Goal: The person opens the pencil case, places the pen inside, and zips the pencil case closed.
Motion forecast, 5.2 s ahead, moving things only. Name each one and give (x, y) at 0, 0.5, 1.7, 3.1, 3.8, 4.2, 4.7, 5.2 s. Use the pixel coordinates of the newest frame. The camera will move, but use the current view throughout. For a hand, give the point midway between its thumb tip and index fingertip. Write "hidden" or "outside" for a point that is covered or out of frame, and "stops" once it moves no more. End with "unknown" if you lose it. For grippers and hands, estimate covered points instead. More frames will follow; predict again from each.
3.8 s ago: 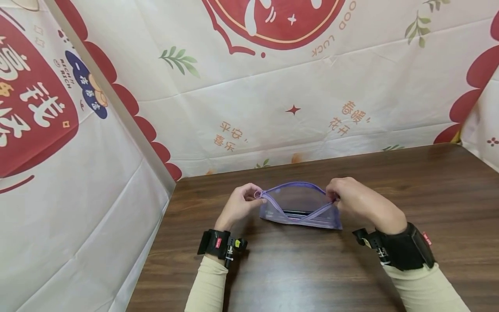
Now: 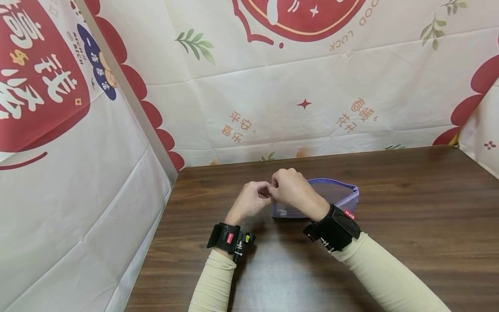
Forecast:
purple mesh pencil case: (323, 196) (323, 196) (309, 204) (312, 206) (313, 205) (315, 206) stops
right hand: (281, 191) (289, 188) (303, 188) (309, 191) (318, 190) (322, 190) (327, 189) (334, 186)

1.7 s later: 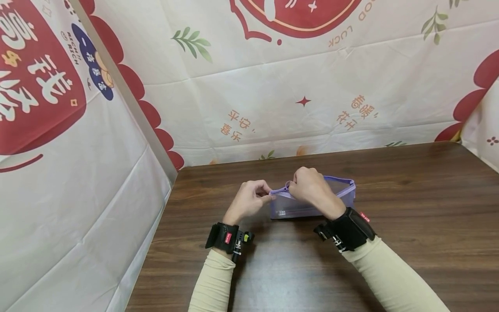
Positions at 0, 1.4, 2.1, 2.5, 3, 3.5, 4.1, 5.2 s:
right hand: (302, 187) (308, 190) (317, 189) (321, 189) (326, 188) (334, 185) (340, 185) (344, 183)

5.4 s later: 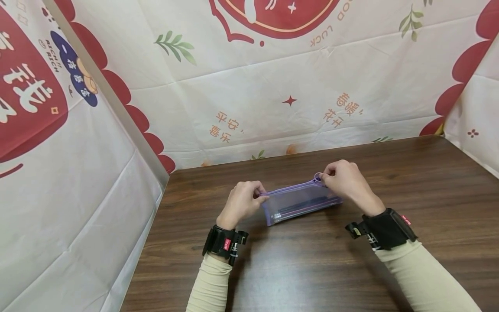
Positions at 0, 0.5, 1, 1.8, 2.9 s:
right hand: (330, 180) (335, 179) (344, 176) (356, 177) (352, 180)

